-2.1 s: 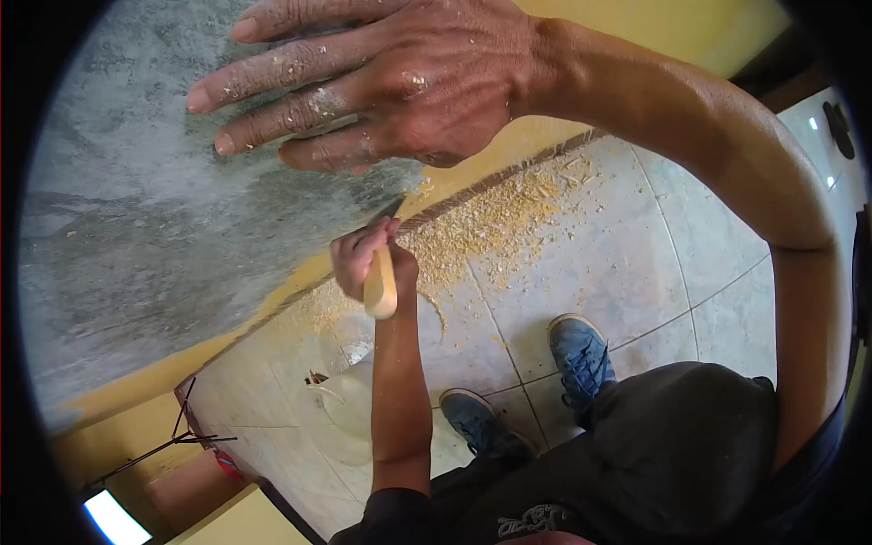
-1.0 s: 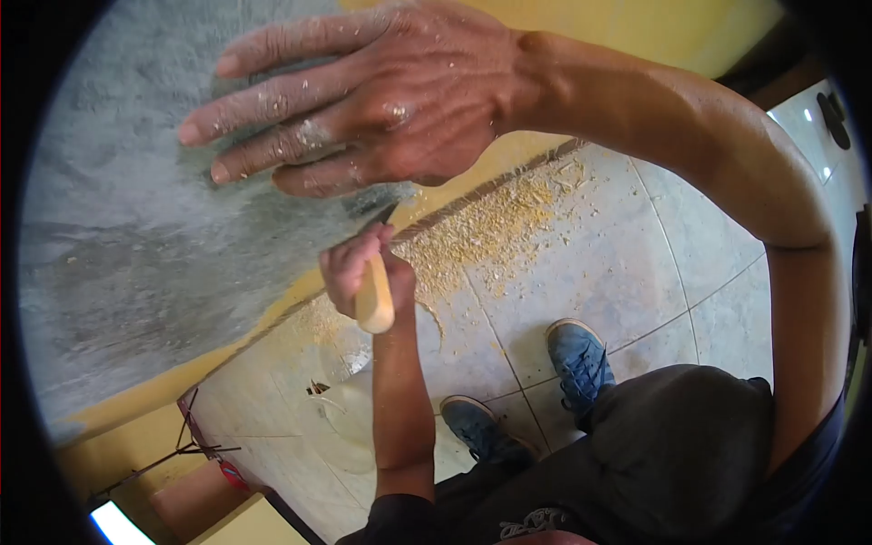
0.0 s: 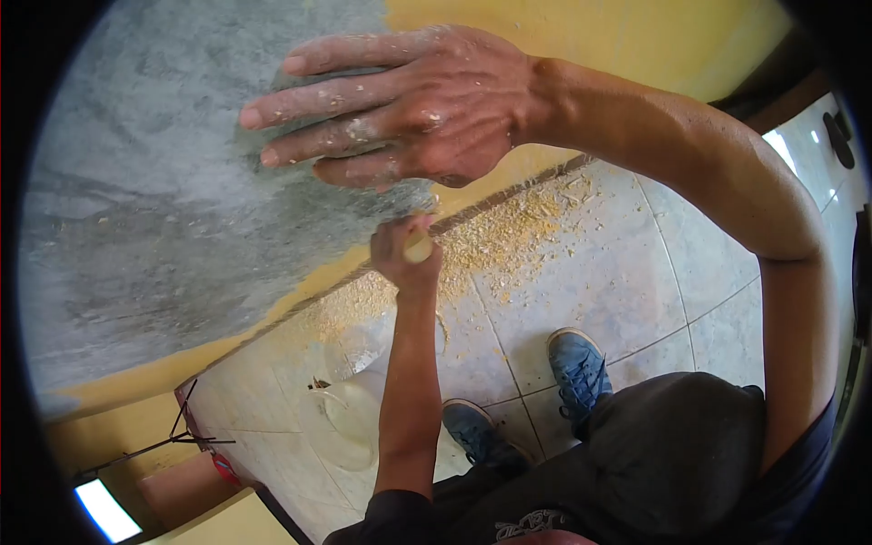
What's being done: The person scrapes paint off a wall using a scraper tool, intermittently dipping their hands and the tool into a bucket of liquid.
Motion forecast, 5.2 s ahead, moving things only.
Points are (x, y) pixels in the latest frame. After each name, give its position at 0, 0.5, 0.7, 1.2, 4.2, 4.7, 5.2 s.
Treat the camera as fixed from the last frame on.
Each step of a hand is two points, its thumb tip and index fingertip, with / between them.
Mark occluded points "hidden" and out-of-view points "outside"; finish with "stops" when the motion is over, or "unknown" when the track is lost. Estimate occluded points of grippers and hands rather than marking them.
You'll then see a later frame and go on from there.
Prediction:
paint scraper with wooden handle: (418, 241) (390, 254) (403, 241) (493, 202) hidden (472, 212) (479, 228)
left hand: (414, 222)/(423, 222) (399, 230)/(389, 232) (423, 228)/(386, 214) (429, 250)/(352, 246) unknown
right hand: (375, 186)/(331, 177) (409, 193)/(367, 197) (430, 247)/(351, 187) (477, 239)/(465, 214) unknown

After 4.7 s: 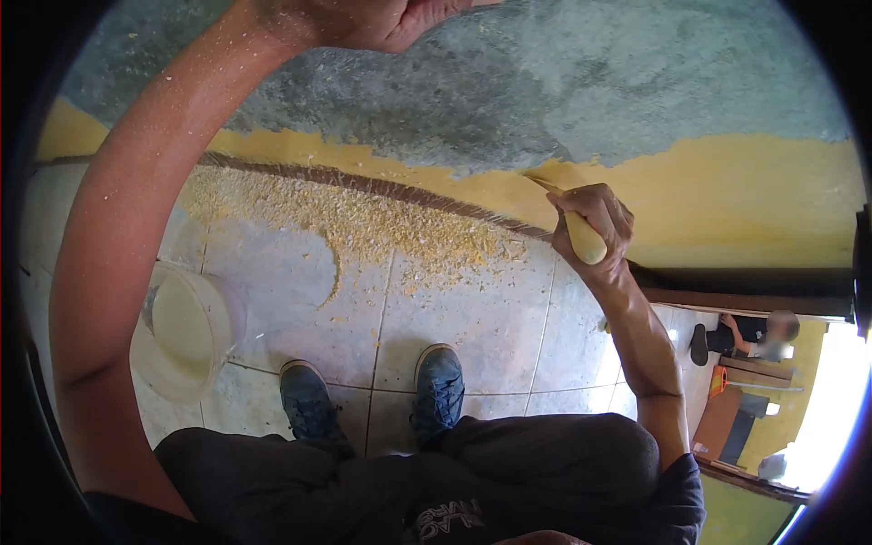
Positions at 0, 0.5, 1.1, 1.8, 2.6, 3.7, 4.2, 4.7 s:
paint scraper with wooden handle: (576, 225) (566, 236) (538, 223) (535, 239) (524, 253) (192, 312) (202, 283) (228, 273)
translucent white plastic bucket: (188, 331) (188, 331) (188, 331) (188, 331) (188, 331) (198, 318) (249, 284) (265, 286)
left hand: outside outside outside outside (367, 251)/(437, 231) (166, 365)/(164, 336) (206, 334)/(201, 294) (228, 311)/(182, 269)
right hand: (576, 201)/(570, 203) (554, 207)/(551, 209) (529, 212)/(531, 207) (527, 218)/(526, 214) (511, 250)/(520, 239) (186, 331)/(195, 311) (188, 299)/(203, 294) (212, 306)/(228, 290)

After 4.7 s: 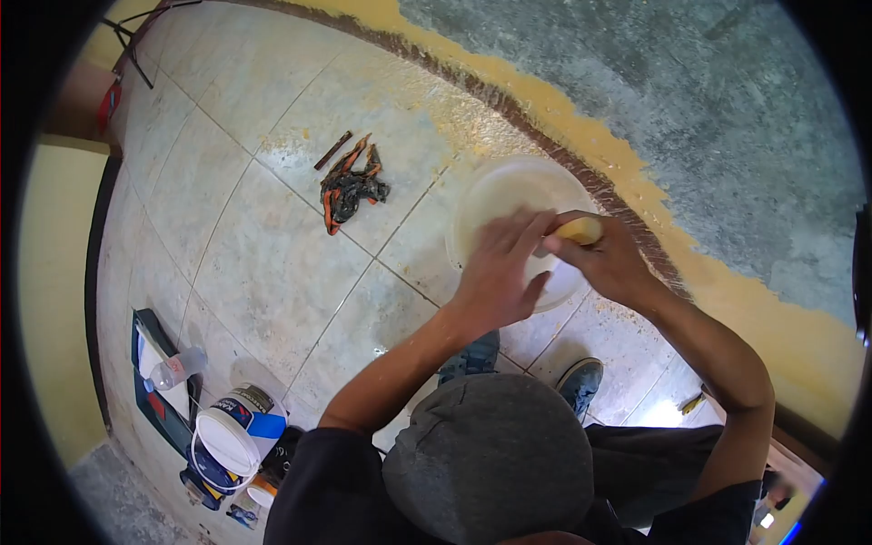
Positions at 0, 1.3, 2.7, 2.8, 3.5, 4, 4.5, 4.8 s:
paint scraper with wooden handle: (572, 232) (727, 349) (778, 372) (783, 371) (779, 355) (783, 357) (777, 348) (769, 345)
left hand: (536, 258)/(536, 199) (555, 248)/(557, 219) (725, 281)/(756, 300) (724, 282)/(746, 301) (806, 257)/(828, 239) stops
right hand: (543, 249)/(547, 241) (721, 351)/(727, 345) (774, 357)/(780, 362) (778, 351)/(784, 361) (778, 338)/(783, 336) (773, 342)/(783, 335) (771, 331)/(777, 330) (765, 327)/(772, 329)

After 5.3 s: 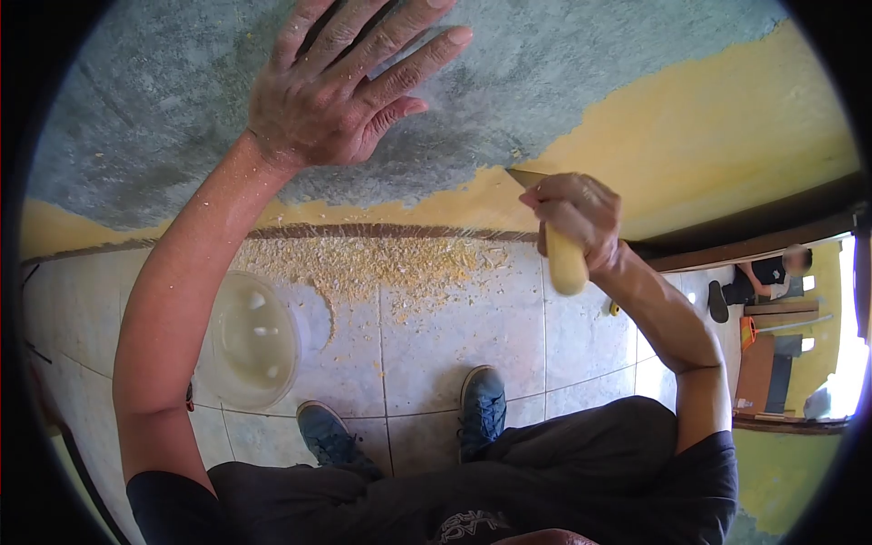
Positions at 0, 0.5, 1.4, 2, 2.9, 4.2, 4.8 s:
paint scraper with wooden handle: (557, 237) (556, 233) (565, 235) (542, 232) (531, 237) (536, 233) (529, 236)
right hand: (533, 221)/(544, 214) (527, 218)/(533, 210) (530, 216)/(533, 206) (516, 224)/(526, 216) (507, 216)/(513, 211) (508, 211)/(512, 206) (497, 218)/(500, 210)

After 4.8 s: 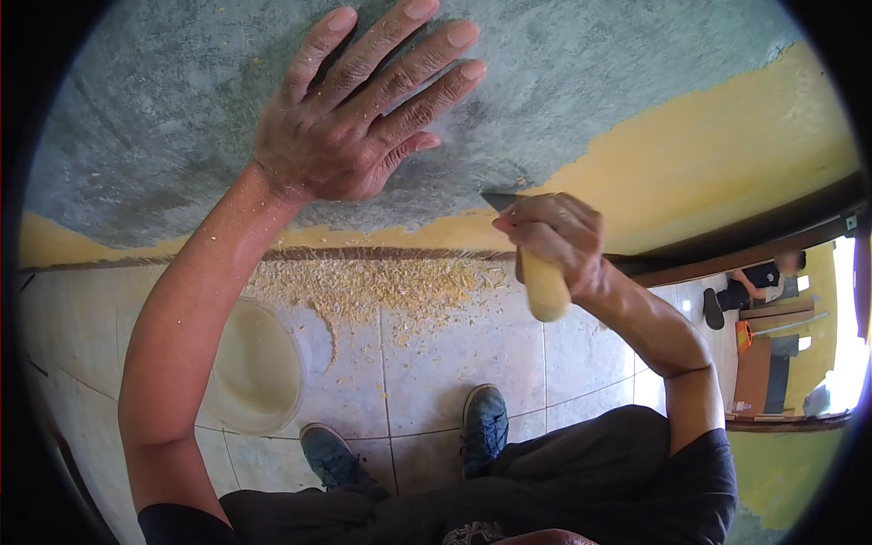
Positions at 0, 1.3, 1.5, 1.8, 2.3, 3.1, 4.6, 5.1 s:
paint scraper with wooden handle: (535, 264) (566, 255) (595, 254) (577, 268) (601, 253) (571, 261) (545, 270) (532, 279)
right hand: (504, 247)/(508, 240) (547, 239)/(555, 229) (553, 236)/(564, 226) (553, 247)/(559, 238) (564, 239)/(570, 222) (545, 250)/(553, 240) (529, 253)/(539, 251) (519, 260)/(528, 255)

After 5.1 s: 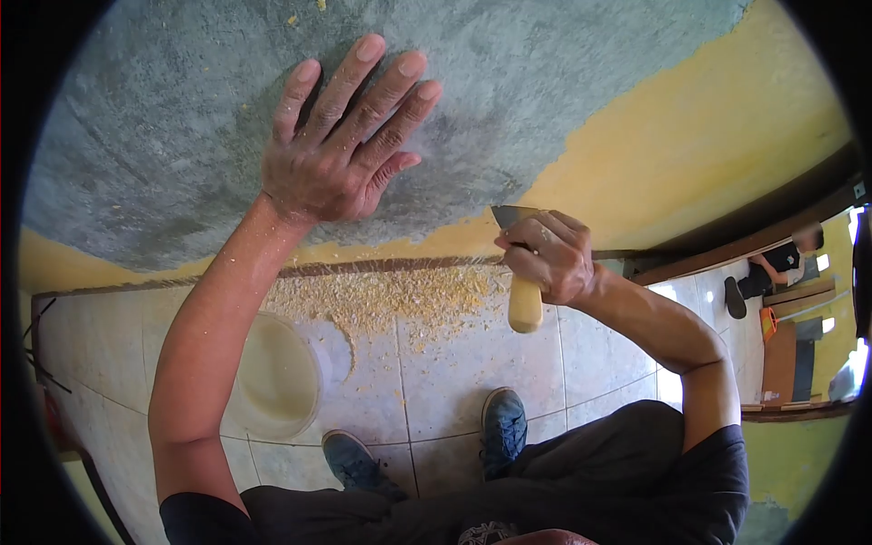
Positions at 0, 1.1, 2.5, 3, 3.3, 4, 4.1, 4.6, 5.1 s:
paint scraper with wooden handle: (523, 279) (523, 268) (533, 253) (559, 249) (541, 254) (558, 252) (550, 261) (547, 269) (554, 264)
right hand: (510, 261)/(517, 256) (508, 255)/(511, 251) (513, 249)/(513, 235) (525, 238)/(528, 224) (516, 245)/(512, 234) (535, 245)/(539, 235) (528, 251)/(533, 240) (530, 251)/(539, 247) (534, 253)/(541, 244)

